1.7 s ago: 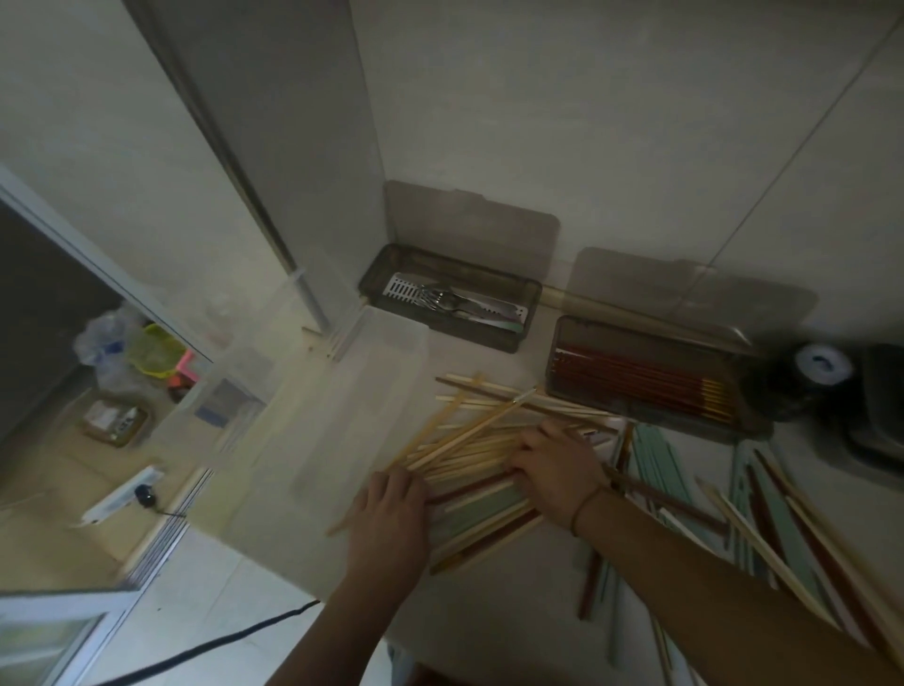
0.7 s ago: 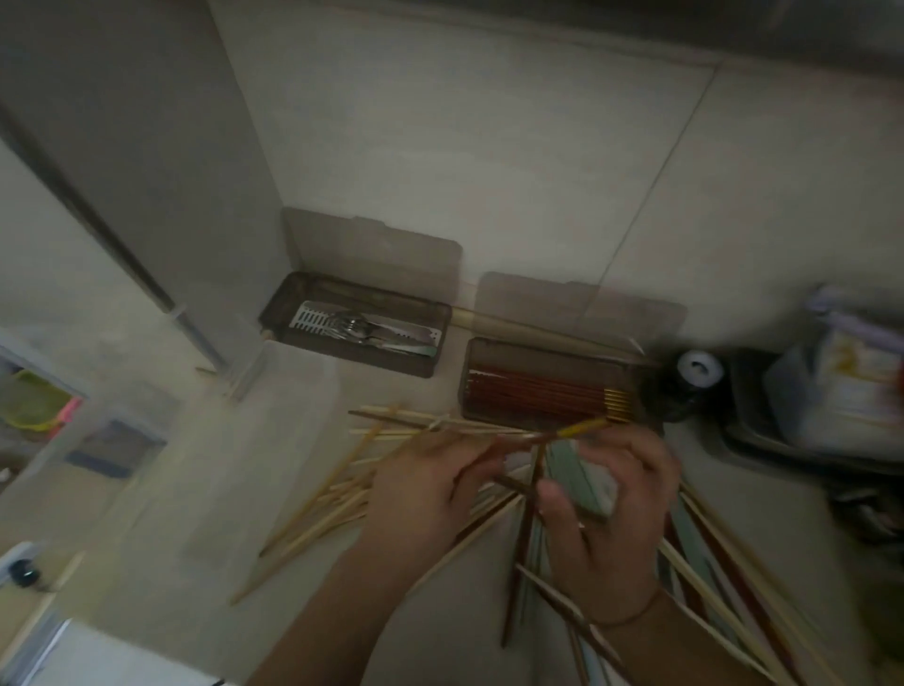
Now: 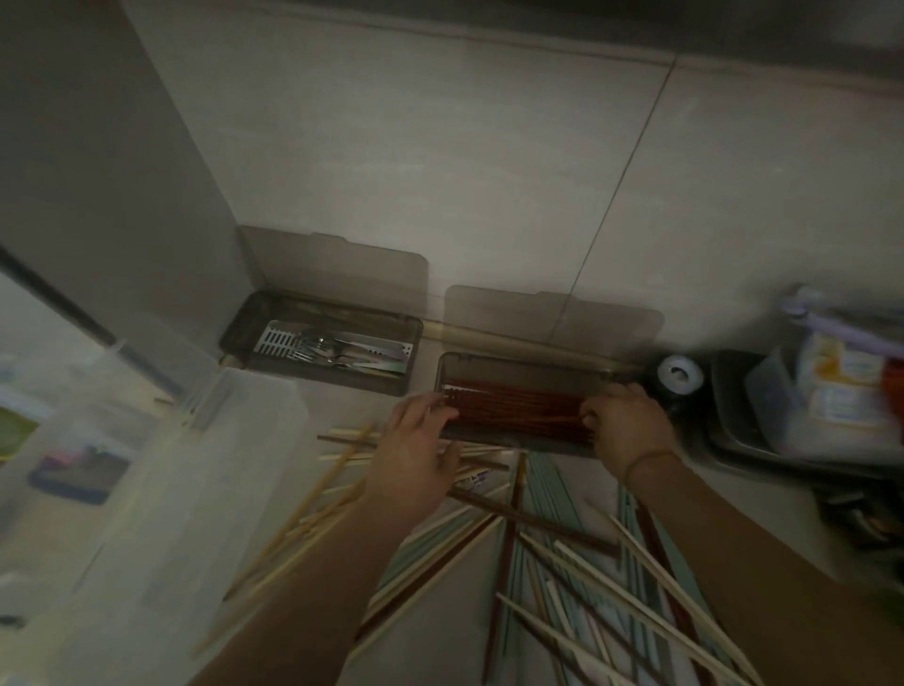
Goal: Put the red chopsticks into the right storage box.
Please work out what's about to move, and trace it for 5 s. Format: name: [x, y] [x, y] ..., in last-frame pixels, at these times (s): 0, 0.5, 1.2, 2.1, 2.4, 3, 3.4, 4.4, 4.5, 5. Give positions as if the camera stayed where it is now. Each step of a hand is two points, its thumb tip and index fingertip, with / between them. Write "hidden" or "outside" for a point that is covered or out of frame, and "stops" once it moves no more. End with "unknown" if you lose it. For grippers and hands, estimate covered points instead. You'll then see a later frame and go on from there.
red chopstick with gold end: [421, 580] [421, 580] [347, 664] [341, 548] [545, 425] [554, 419] hidden hidden hidden hidden
red chopstick with gold end: [506, 559] [506, 559] [506, 559] [506, 559] [506, 559] [506, 559] [506, 559] [482, 569] [466, 581] [507, 419]
left hand: [453, 444]/[451, 416] [410, 563]/[403, 561] [311, 667]/[312, 658] [371, 528]/[364, 477] [501, 432]/[505, 419] [492, 407]/[508, 400] [505, 592]/[494, 586] [448, 672]/[416, 640] [440, 656]/[405, 649] [425, 370]/[429, 387]
right hand: [593, 414]/[582, 408] [545, 413]/[540, 414] [405, 620]/[400, 621] [377, 497]/[361, 489] [575, 393]/[583, 400] [608, 431]/[607, 421] [522, 607]/[527, 593] [490, 589]/[470, 559] [481, 568]/[466, 539] [567, 443]/[561, 418]

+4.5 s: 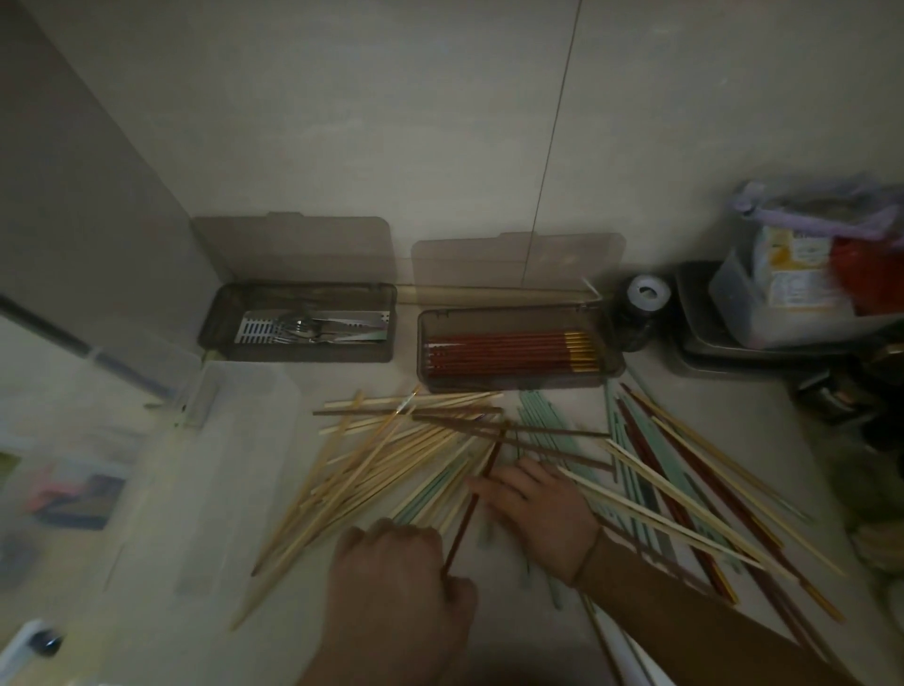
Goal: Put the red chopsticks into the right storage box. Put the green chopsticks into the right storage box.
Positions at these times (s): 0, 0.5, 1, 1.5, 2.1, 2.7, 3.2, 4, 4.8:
red chopstick with gold end: [472, 505] [488, 356] [515, 358] hidden hidden hidden hidden hidden hidden
red chopstick with gold end: hidden hidden hidden [660, 463] [660, 463] [665, 464] [661, 405] [534, 351] [534, 351]
left hand: [458, 572]/[426, 575] [401, 322]/[409, 339] [502, 384]/[506, 378] [613, 519]/[635, 484] [621, 558]/[623, 506] [589, 564]/[584, 512] [594, 543]/[587, 497] [618, 579]/[617, 531] [634, 631]/[639, 588]
right hand: [488, 500]/[470, 477] [548, 369]/[540, 348] [571, 352]/[550, 350] [706, 496]/[699, 485] [683, 518]/[668, 512] [680, 511]/[685, 524] [688, 438]/[678, 432] [635, 379]/[620, 374] [670, 593]/[691, 610]

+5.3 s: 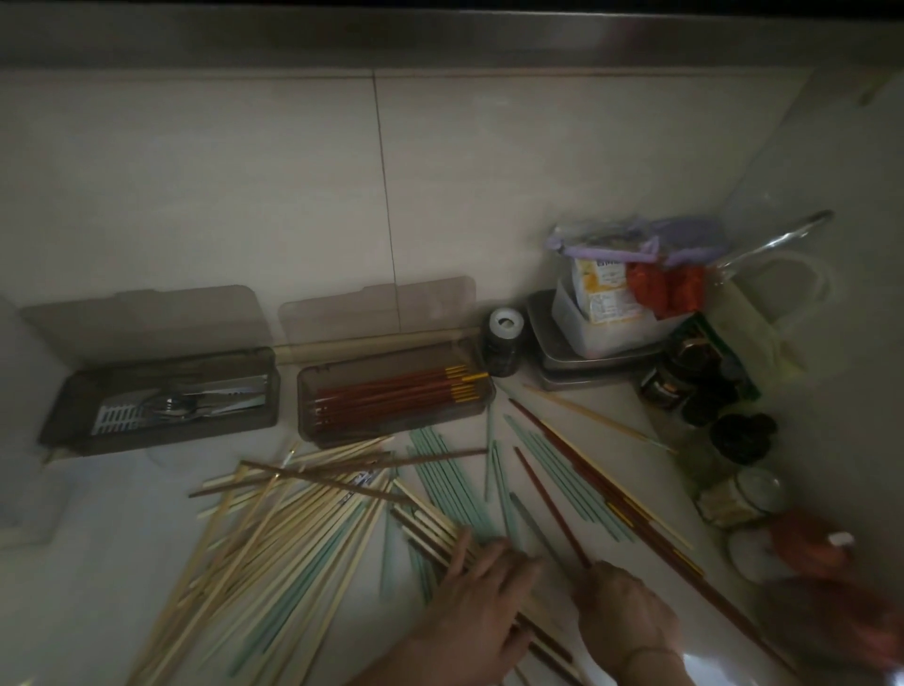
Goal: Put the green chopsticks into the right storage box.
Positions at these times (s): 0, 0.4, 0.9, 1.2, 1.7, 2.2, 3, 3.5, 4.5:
metal table knife: [554, 554] [478, 478] [289, 408] [194, 373] [169, 410] [183, 413] [183, 413] hidden hidden
red chopstick with gold end: [576, 547] [576, 547] hidden hidden hidden [577, 531] [495, 440] [423, 399] hidden
left hand: [534, 654]/[538, 575] [471, 504]/[484, 519] [267, 448]/[271, 439] [166, 448]/[152, 408] [179, 455]/[163, 421] [393, 504]/[394, 460] [478, 446]/[480, 439] [423, 388]/[427, 376] [402, 423]/[403, 402]
right hand: [571, 573]/[576, 569] [476, 554]/[458, 530] [316, 447]/[318, 436] [245, 355]/[237, 351] [215, 383]/[217, 388] [574, 527]/[572, 518] [555, 461]/[558, 433] [604, 489]/[607, 467] [653, 536]/[649, 542]

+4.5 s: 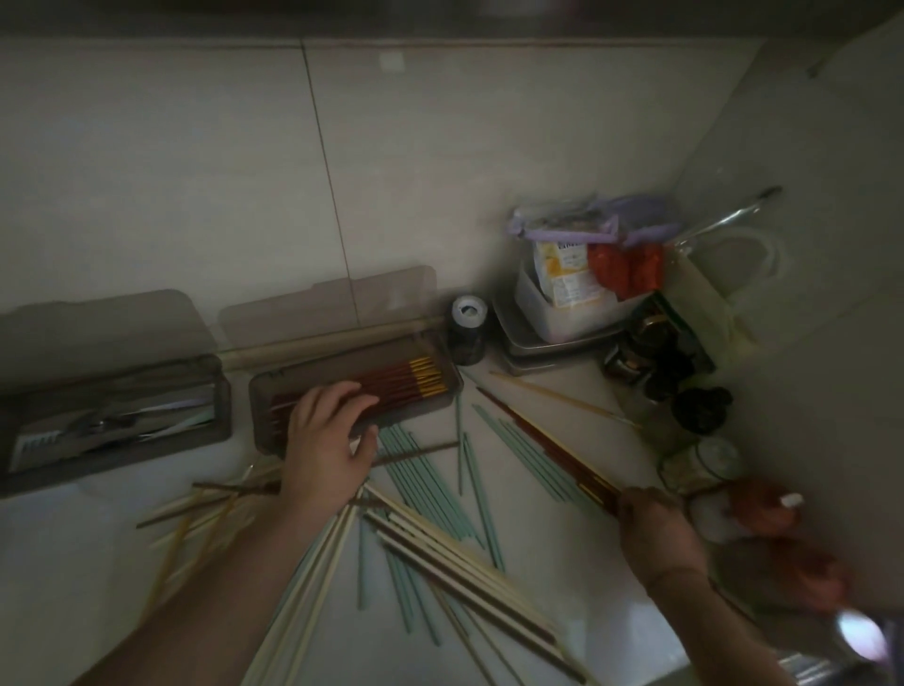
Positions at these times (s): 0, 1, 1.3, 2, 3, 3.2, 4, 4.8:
red chopstick with gold end: [562, 455] [436, 348] [376, 395] hidden hidden hidden hidden hidden
red chopstick with gold end: hidden hidden [586, 482] [569, 457] [443, 396] [381, 385] hidden hidden
red chopstick with gold end: hidden hidden hidden hidden [521, 434] [535, 443] [583, 474] [583, 451]
left hand: [369, 426]/[368, 403] [387, 385]/[392, 370] [340, 400]/[346, 392] [468, 448]/[484, 428] [415, 406]/[427, 392] [347, 392]/[356, 392] [400, 415]/[403, 401] [441, 457]/[450, 414]
right hand: [624, 511]/[620, 516] [453, 324]/[484, 293] [471, 395]/[478, 375] [620, 496]/[615, 491] [521, 392]/[517, 392] [459, 374]/[457, 367] [626, 515]/[629, 515] [636, 499]/[628, 494]

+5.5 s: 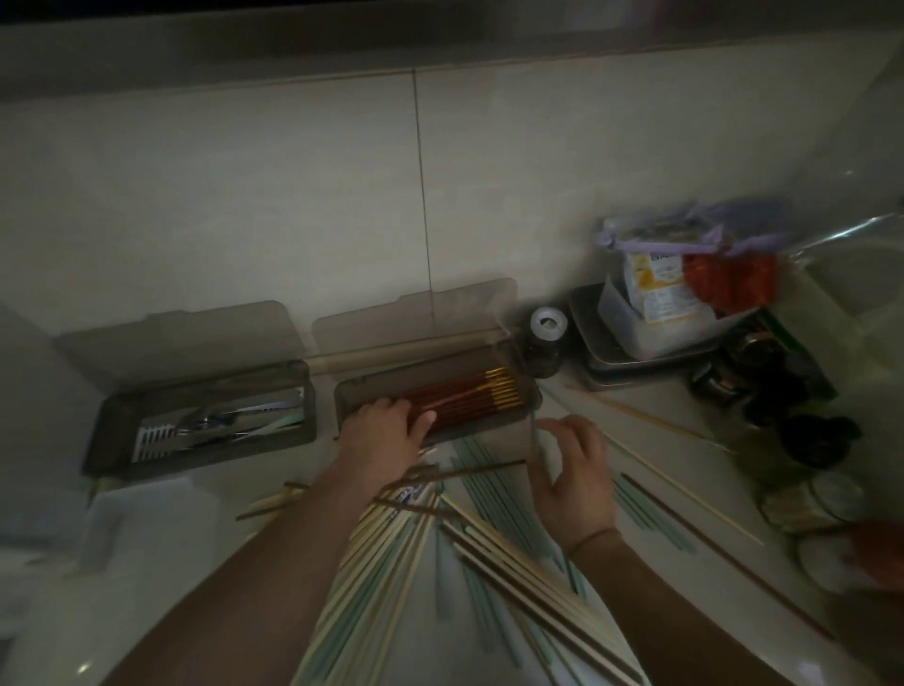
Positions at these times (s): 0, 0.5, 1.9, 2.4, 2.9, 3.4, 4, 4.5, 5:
green chopstick: [557, 507] [552, 493] [577, 510] [570, 514] [443, 417] [438, 426] hidden hidden hidden
green chopstick: hidden hidden hidden hidden [561, 527] [561, 527] [606, 511] [459, 412] hidden
green chopstick: [533, 467] [533, 467] [533, 467] [533, 467] [533, 467] [533, 467] [533, 467] [533, 467] [536, 440]
left hand: [429, 408]/[408, 411] [454, 421]/[438, 400] [497, 623]/[502, 572] [479, 578]/[485, 543] [418, 482]/[406, 435] [437, 514]/[441, 460] [445, 483]/[438, 425] [428, 472]/[419, 428] [430, 480]/[417, 430]
right hand: [534, 456]/[538, 427] [563, 529]/[558, 506] [602, 538]/[602, 540] [598, 539]/[596, 527] [511, 419]/[485, 404] [512, 418]/[503, 416] [617, 534]/[617, 531] [497, 396]/[479, 393] [542, 453]/[540, 453]

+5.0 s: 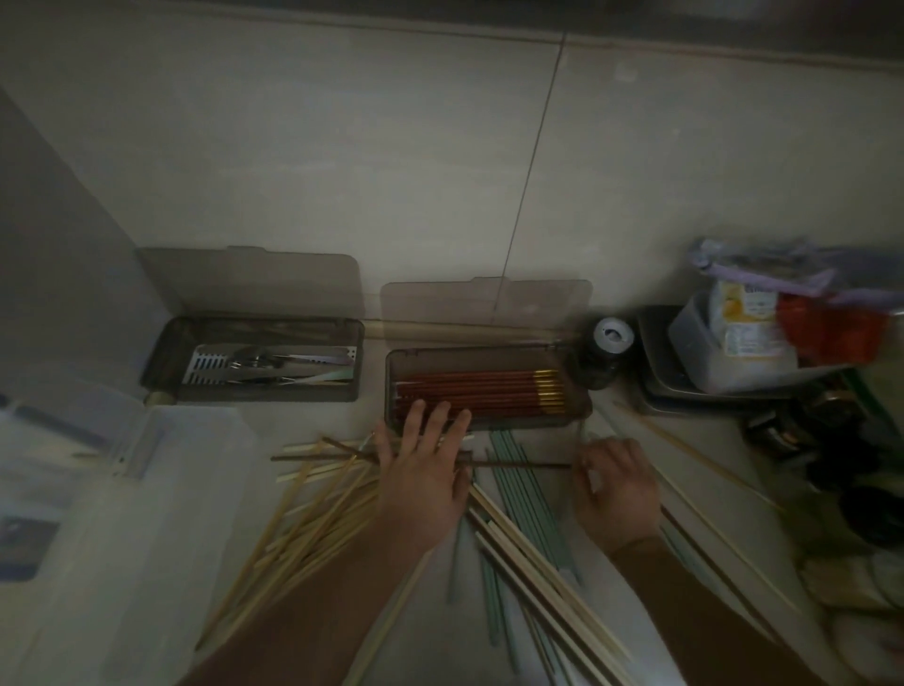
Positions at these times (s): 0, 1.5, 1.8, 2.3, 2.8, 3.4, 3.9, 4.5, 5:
green chopstick: [581, 450] [546, 397] [500, 382] [495, 397] [502, 394] [486, 395] stops
green chopstick: hidden [623, 415] [623, 415] [623, 415] [638, 416] [512, 393] [493, 399] stops
small bunch of green chopsticks: [654, 515] [654, 515] hidden hidden hidden hidden [636, 481] [644, 501] [502, 394]
left hand: [466, 465]/[462, 414] [566, 429]/[581, 424] [498, 413]/[501, 424] [452, 419]/[456, 423] [452, 420]/[452, 421] [408, 403]/[400, 412] stops
right hand: [586, 465]/[582, 464] [561, 479]/[572, 443] [541, 402]/[526, 397] [602, 424]/[602, 406] [628, 436]/[630, 430] [556, 418]/[539, 397] [651, 497]/[651, 492] [658, 550]/[661, 549] [538, 410]/[515, 391]

